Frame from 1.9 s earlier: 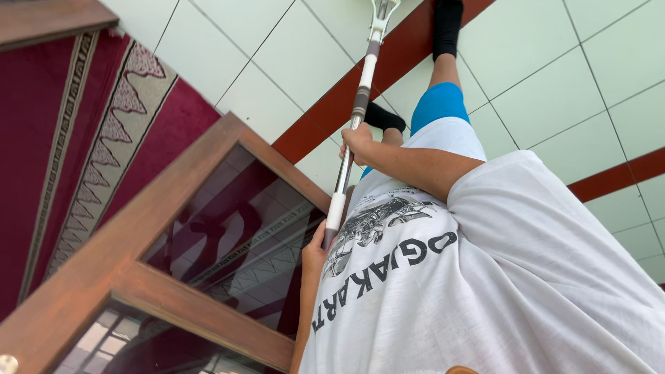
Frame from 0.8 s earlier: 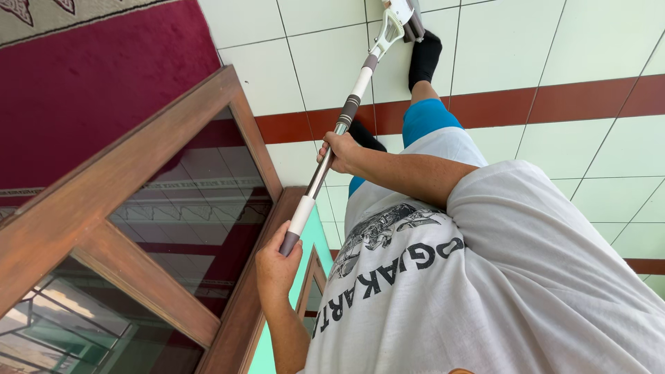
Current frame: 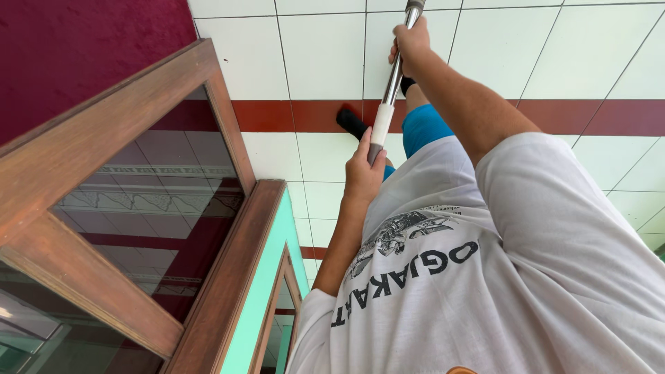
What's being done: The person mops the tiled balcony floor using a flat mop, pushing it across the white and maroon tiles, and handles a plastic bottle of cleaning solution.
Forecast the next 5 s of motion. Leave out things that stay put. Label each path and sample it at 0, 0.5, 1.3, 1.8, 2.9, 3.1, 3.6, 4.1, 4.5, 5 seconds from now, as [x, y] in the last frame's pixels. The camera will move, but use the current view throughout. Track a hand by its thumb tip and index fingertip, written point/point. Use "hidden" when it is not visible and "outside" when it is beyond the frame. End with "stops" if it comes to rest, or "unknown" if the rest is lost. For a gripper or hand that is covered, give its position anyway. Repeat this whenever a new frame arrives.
flat sponge mop with metal handle: [414, 8] [405, 48] [353, 55] [369, 15] [317, 44] [331, 78] [310, 120] [320, 158] [396, 26] [396, 41]
left hand: [384, 151]/[369, 127] [363, 205]/[351, 181] [353, 209]/[337, 189] [366, 170]/[350, 149] [348, 177]/[332, 160] [348, 148]/[331, 133] [342, 253]/[325, 237] [342, 290]/[324, 272] [372, 184]/[357, 159] [367, 197]/[355, 174]
right hand: [395, 30]/[404, 24] [381, 81]/[405, 63] [345, 95]/[363, 67] [362, 54]/[378, 25] [322, 67]/[331, 44] [319, 42]/[322, 47] [315, 156]/[326, 126] [320, 192]/[331, 165] [381, 60]/[400, 35] [378, 82]/[403, 58]

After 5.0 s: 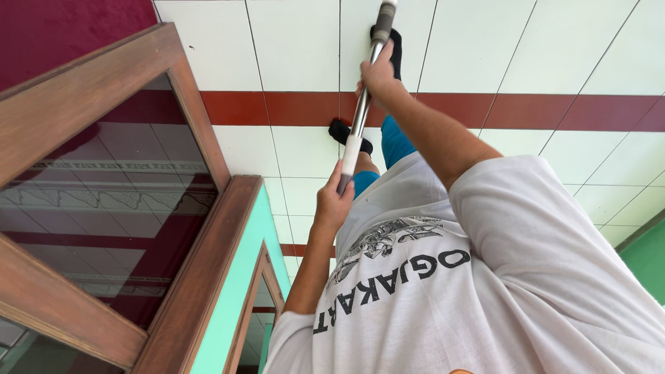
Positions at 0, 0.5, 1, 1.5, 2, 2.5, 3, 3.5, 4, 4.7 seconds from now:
flat sponge mop with metal handle: [384, 21] [321, 128] [365, 51] [395, 46] [348, 72] [293, 151] [255, 60] [264, 46] outside [262, 53]
left hand: [351, 182]/[339, 158] [302, 264]/[285, 241] [319, 208]/[309, 183] [377, 130]/[364, 102] [326, 229]/[313, 205] [298, 292]/[282, 273] [287, 220]/[270, 203] [281, 134]/[258, 115] [321, 134]/[286, 102] [343, 87]/[336, 63]
right hand: [365, 65]/[391, 43] [304, 160]/[324, 138] [343, 89]/[371, 65] [405, 1]/outside [336, 112]/[359, 86] [286, 191]/[304, 160] [266, 105]/[278, 69] outside [287, 44]/[285, 22] [342, 74]/[347, 67]

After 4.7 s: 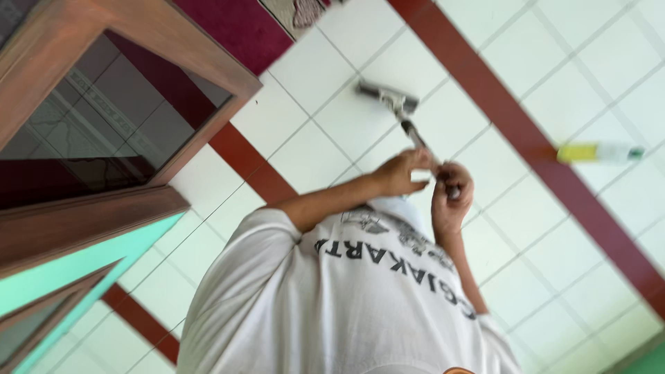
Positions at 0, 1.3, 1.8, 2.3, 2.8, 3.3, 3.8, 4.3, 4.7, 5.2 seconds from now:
flat sponge mop with metal handle: [409, 129] [407, 134] [395, 147] [403, 159] [376, 125] [380, 131] [320, 108] [300, 118] [306, 114] [306, 116]
right hand: [440, 180]/[448, 179] [401, 154]/[407, 160] [419, 212]/[428, 219] [406, 190]/[418, 198] [413, 183]/[420, 188] [403, 151]/[414, 152] [349, 160]/[354, 155] [346, 144]/[351, 141] [340, 137]/[341, 136] [336, 136]/[335, 137]

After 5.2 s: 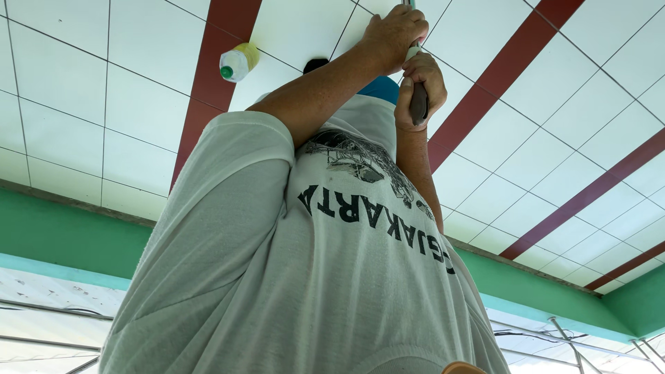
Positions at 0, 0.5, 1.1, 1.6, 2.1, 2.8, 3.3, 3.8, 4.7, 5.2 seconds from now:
flat sponge mop with metal handle: [412, 6] [402, 29] [383, 113] [339, 54] [340, 51] [352, 94] [263, 104] [249, 81] [360, 65] [199, 96]
left hand: [410, 53]/[417, 40] [408, 75]/[420, 63] [411, 155]/[398, 150] unknown
right hand: [409, 79]/[411, 80] [420, 117]/[422, 118] [430, 194]/[436, 196] [355, 101]/[361, 105] [339, 96]/[341, 101] [357, 135]/[363, 138] [277, 133]/[285, 132] [307, 139]/[315, 138] [394, 140]/[400, 140] [265, 119]/[277, 118]

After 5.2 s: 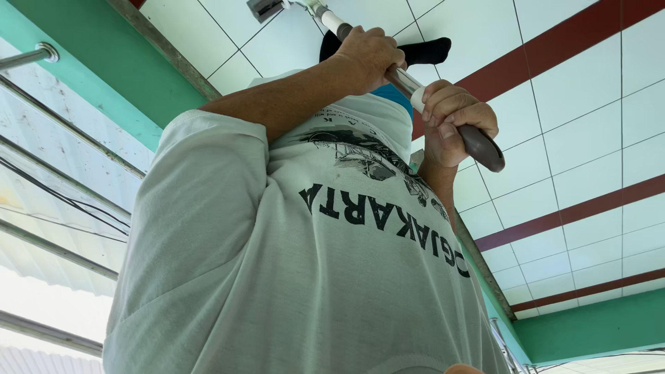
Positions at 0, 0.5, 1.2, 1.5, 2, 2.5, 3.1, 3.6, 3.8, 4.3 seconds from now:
flat sponge mop with metal handle: [346, 33] [321, 24] [537, 120] [584, 105] [535, 68] [519, 65] [542, 43] [510, 37] [447, 47] [440, 16]
left hand: [394, 80]/[389, 72] [323, 23]/[315, 19] [503, 133]/[525, 121] [466, 143]/[459, 144] [439, 103]/[431, 107] [405, 130]/[399, 114] [479, 84]/[473, 67] [414, 97]/[402, 87] [348, 126]/[343, 104] [333, 120]/[330, 97]
right hand: [444, 119]/[454, 122] [333, 76]/[337, 76] [498, 165]/[500, 175] [465, 139]/[496, 136] [456, 87]/[489, 83] [465, 79]/[479, 87] [527, 34]/[538, 47] [441, 46]/[460, 59] [389, 50]/[395, 54] [382, 42]/[395, 38]

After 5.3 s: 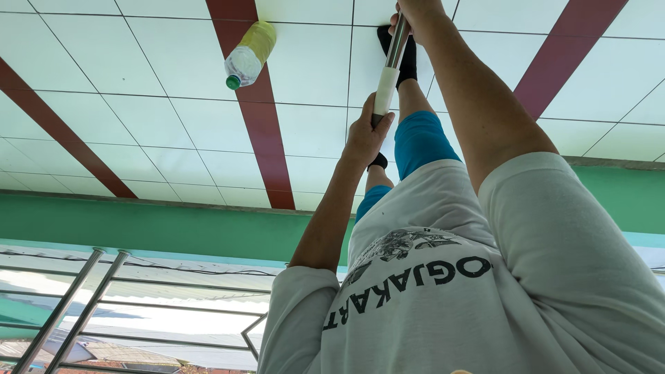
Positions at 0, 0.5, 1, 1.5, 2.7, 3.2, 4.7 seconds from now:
flat sponge mop with metal handle: [399, 36] [362, 70] [370, 137] [596, 67] [624, 81] outside [594, 234]
left hand: [390, 116]/[375, 95] [341, 214]/[334, 197] [314, 262]/[309, 239] [469, 161]/[471, 132] [552, 155]/[564, 122] [623, 173]/[607, 171] [544, 234]/[542, 230]
right hand: outside/[400, 3] [340, 118]/[354, 106] [332, 174]/[344, 167] [529, 88]/[550, 83] [578, 77]/[582, 72] [619, 182]/[657, 187] [596, 291]/[597, 299]

